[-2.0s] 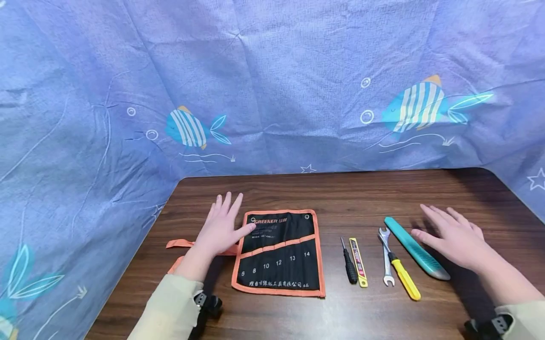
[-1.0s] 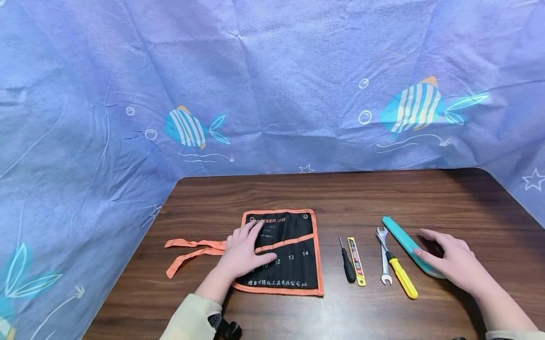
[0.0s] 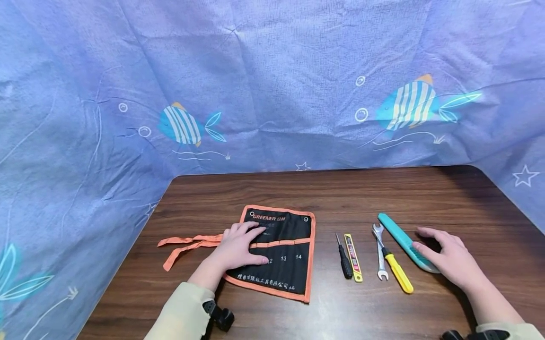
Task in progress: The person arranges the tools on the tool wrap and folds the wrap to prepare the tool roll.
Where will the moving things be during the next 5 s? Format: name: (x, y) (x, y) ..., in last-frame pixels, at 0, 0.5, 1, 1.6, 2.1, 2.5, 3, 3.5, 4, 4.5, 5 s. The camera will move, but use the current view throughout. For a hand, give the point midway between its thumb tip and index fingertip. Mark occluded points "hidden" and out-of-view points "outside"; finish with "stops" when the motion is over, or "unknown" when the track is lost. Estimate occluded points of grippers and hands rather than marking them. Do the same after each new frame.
teal utility knife: (409, 244) (409, 244) (409, 244) (409, 244) (409, 244) (409, 244) (409, 244) (409, 244) (407, 241) (412, 235) (405, 231)
left hand: (268, 245) (269, 245) (271, 253) (265, 245) (268, 252) (262, 250) (269, 260) (273, 270) (274, 277) (276, 280) (277, 282)

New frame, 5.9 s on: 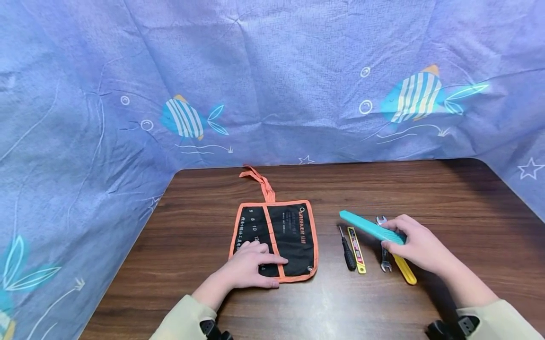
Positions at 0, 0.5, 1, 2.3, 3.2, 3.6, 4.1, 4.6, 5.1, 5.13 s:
teal utility knife: (374, 230) (352, 238) (338, 257) (310, 269) (300, 269) (299, 268) (296, 267) (290, 268) stops
right hand: (383, 236) (360, 246) (346, 261) (314, 273) (331, 269) (318, 269) (306, 269) (294, 270) stops

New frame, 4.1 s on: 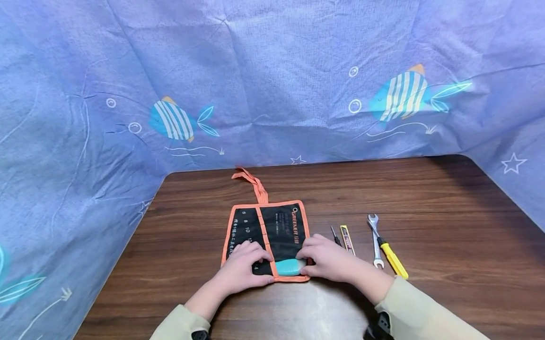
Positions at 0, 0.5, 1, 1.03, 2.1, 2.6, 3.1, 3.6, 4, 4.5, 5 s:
yellow-handled screwdriver: (390, 255) (390, 255) (390, 255) (390, 255) (390, 255) (390, 255) (404, 270) (401, 265) (401, 261) (408, 259) (401, 256)
right hand: (299, 269) (288, 270) (286, 270) (287, 270) (360, 241) (385, 249) (388, 256) (388, 256) (396, 257) (404, 257) (398, 251)

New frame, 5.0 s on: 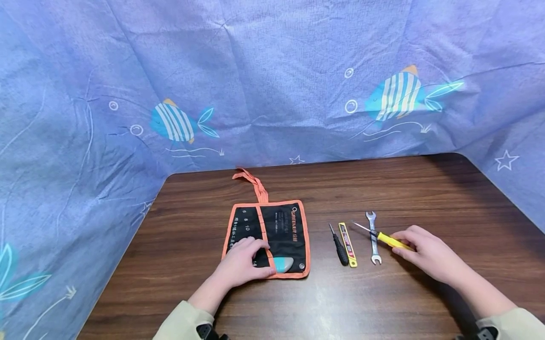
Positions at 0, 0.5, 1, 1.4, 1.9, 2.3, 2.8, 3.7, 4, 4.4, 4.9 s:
yellow-handled screwdriver: (388, 241) (374, 237) (354, 236) (337, 238) (316, 243) (300, 247) (283, 249) (284, 249) (280, 249) stops
right hand: (394, 247) (380, 244) (360, 243) (342, 244) (322, 247) (307, 250) (287, 252) (304, 252) (297, 254) (289, 254) (288, 253)

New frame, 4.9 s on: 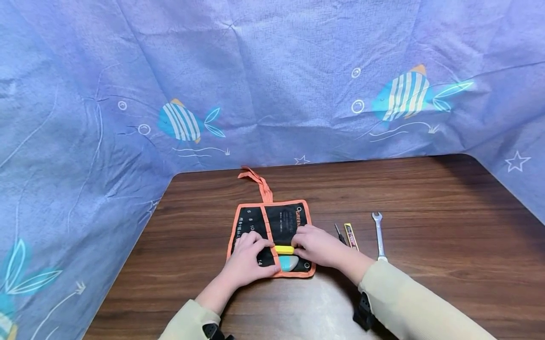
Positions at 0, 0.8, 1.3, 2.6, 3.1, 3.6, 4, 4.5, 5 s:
silver open-ended wrench: (380, 237) (380, 237) (380, 237) (381, 234) (385, 233) (382, 231) (379, 226) (373, 227) (375, 221)
left hand: (278, 259) (276, 258) (277, 252) (280, 249) stops
right hand: (293, 253) (289, 250) (328, 240) (384, 251) (390, 249) (391, 246) (392, 244) (391, 236) (396, 226)

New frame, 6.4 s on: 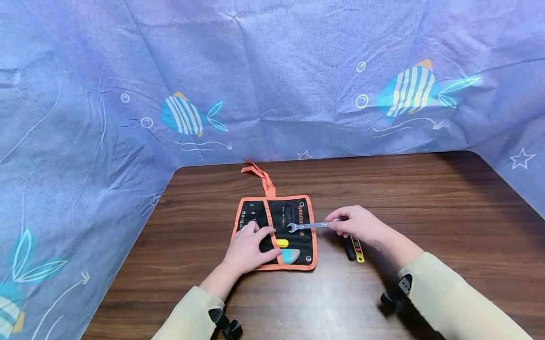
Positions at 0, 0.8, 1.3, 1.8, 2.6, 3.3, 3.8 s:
silver open-ended wrench: (313, 225) (290, 228) (288, 231) (286, 231) (286, 231) (280, 230) (282, 229)
right hand: (329, 226) (302, 231) (300, 234) (297, 236) (300, 234) (286, 233) (323, 223)

